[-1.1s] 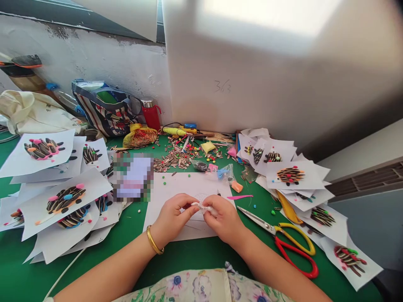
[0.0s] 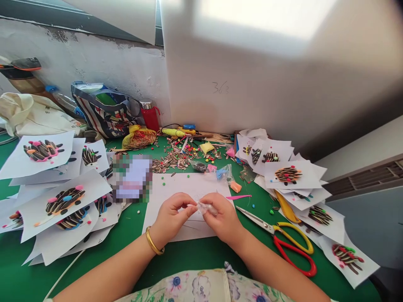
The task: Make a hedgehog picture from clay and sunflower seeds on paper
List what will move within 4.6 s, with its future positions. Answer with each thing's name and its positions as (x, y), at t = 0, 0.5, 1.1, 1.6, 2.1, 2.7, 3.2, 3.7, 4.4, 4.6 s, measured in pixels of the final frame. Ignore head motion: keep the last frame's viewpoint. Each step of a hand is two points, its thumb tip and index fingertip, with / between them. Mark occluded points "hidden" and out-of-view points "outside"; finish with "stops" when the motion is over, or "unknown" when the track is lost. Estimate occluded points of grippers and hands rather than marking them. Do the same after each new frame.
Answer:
striped cartoon tote bag: (103, 112) (103, 112) (103, 112) (103, 112) (103, 112) (110, 115) (112, 116) (109, 119) (113, 113) (112, 111)
blue clay packet: (189, 127) (189, 127) (189, 127) (189, 127) (186, 127) (201, 123) (124, 92) (106, 96) hidden hidden
clear packet of white clay: (203, 207) (203, 209) (222, 192) (227, 192) stops
left hand: (196, 206)/(196, 206) (197, 207)/(196, 207) (191, 197)/(188, 195) (184, 192)/(187, 186) (159, 154)/(162, 153) (122, 104)/(114, 97) (116, 112)/(116, 111) (111, 112)/(109, 107) (134, 114)/(124, 114) (126, 109)/(117, 105)
right hand: (204, 209)/(200, 205) (203, 211)/(197, 209) (219, 192)/(217, 188) (202, 147)/(198, 145) (187, 130)/(189, 126) (205, 126)/(206, 123) (133, 94)/(129, 90) (115, 105)/(102, 97) (187, 190)/(170, 189) (202, 191)/(192, 190)

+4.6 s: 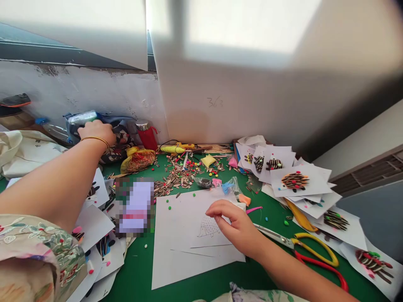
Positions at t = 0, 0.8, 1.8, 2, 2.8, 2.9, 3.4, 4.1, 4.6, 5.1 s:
right hand: (216, 216)/(206, 217) (223, 222)/(213, 222) (220, 234)/(217, 232) (219, 233)/(215, 228) (220, 238)/(215, 230) (218, 240)/(213, 229) (219, 239)/(214, 228) (222, 231)/(220, 230) (221, 230)/(218, 231) (217, 235)/(215, 229)

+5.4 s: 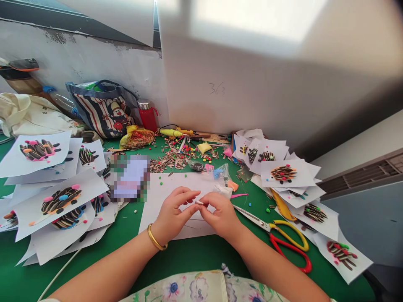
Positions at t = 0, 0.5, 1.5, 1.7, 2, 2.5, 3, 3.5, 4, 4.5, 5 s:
left hand: (198, 204)/(202, 197) (197, 202)/(200, 196) (197, 202)/(200, 197) (197, 201)/(198, 203) (198, 202)/(200, 196) (197, 202)/(200, 196) (198, 202)/(200, 201) (197, 200)/(196, 191) (198, 199)/(198, 205) (201, 203)/(199, 207) (201, 202)/(201, 207)
right hand: (199, 205)/(198, 209) (199, 204)/(198, 207) (202, 204)/(199, 207) (198, 206)/(196, 203) (199, 205)/(198, 209) (200, 204)/(199, 208) (199, 205)/(198, 208) (198, 204)/(199, 206) (199, 207)/(198, 192) (196, 209)/(193, 200) (197, 208)/(194, 200)

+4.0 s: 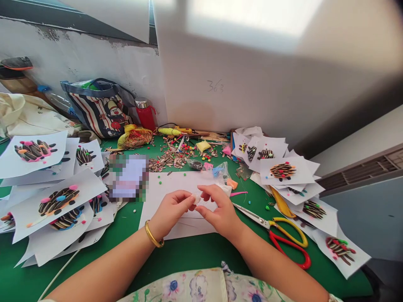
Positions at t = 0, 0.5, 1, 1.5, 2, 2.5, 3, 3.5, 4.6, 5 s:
small piece of white clay: (196, 200) (198, 201) (198, 201) (195, 198) (196, 199) (198, 197) (187, 212) (188, 208) stops
left hand: (197, 197)/(197, 204) (200, 202)/(198, 206) (200, 201)/(200, 206) (198, 200)/(200, 198) (197, 199)/(197, 201) (187, 190)/(190, 182) (181, 216)/(184, 217) (183, 216)/(189, 212) (182, 216)/(188, 209) (185, 218)/(190, 206)
right hand: (198, 206)/(196, 191) (195, 208)/(192, 199) (196, 207)/(193, 199) (200, 201)/(197, 200) (200, 200)/(198, 201) (203, 196)/(200, 195) (190, 208)/(188, 210) (193, 202)/(190, 204) (200, 210)/(188, 205) (201, 211)/(190, 204)

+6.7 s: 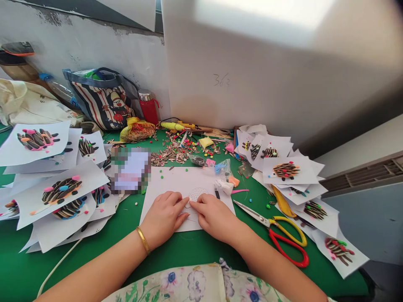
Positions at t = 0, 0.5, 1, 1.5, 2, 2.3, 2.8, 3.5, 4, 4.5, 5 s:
pink plastic clay tool: (241, 191) (241, 191) (241, 191) (241, 191) (241, 191) (241, 191) (241, 191) (241, 191) (241, 191) (235, 192) (230, 183)
left hand: (186, 213)/(190, 201) (186, 213)/(191, 204) (187, 215)/(190, 200) (187, 214)/(188, 200) (191, 205)/(184, 202) (189, 203)/(184, 202) (188, 205)/(183, 202) (186, 203)/(183, 200) (191, 202)/(184, 200) (185, 210)/(183, 202) (181, 212)/(189, 205)
right hand: (200, 213)/(189, 204) (201, 213)/(190, 205) (202, 210)/(193, 197) (201, 210)/(189, 198) (203, 208)/(192, 196) (203, 209)/(190, 200) (202, 209)/(189, 201) (202, 209)/(190, 205) (204, 204)/(193, 200) (239, 194)/(239, 193) (240, 189)/(236, 192)

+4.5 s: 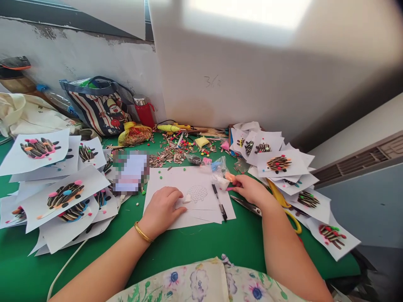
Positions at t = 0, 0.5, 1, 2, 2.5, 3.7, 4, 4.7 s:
pink plastic clay tool: (232, 188) (226, 179) (194, 199) (191, 203) (187, 205) (192, 203) (192, 203) (196, 204)
left hand: (185, 207)/(183, 200) (181, 209)/(188, 202) (182, 209)/(184, 200) (182, 209)/(184, 201) (184, 207)/(184, 203) (183, 207)/(187, 204) (183, 208)/(188, 200) (187, 212)/(191, 201)
right hand: (236, 189)/(236, 189) (235, 184)/(232, 187) (200, 200)/(196, 201) (198, 201)/(196, 204) (194, 206)/(196, 210) (201, 201)/(201, 203) (200, 201)/(201, 204) (205, 201)/(203, 204)

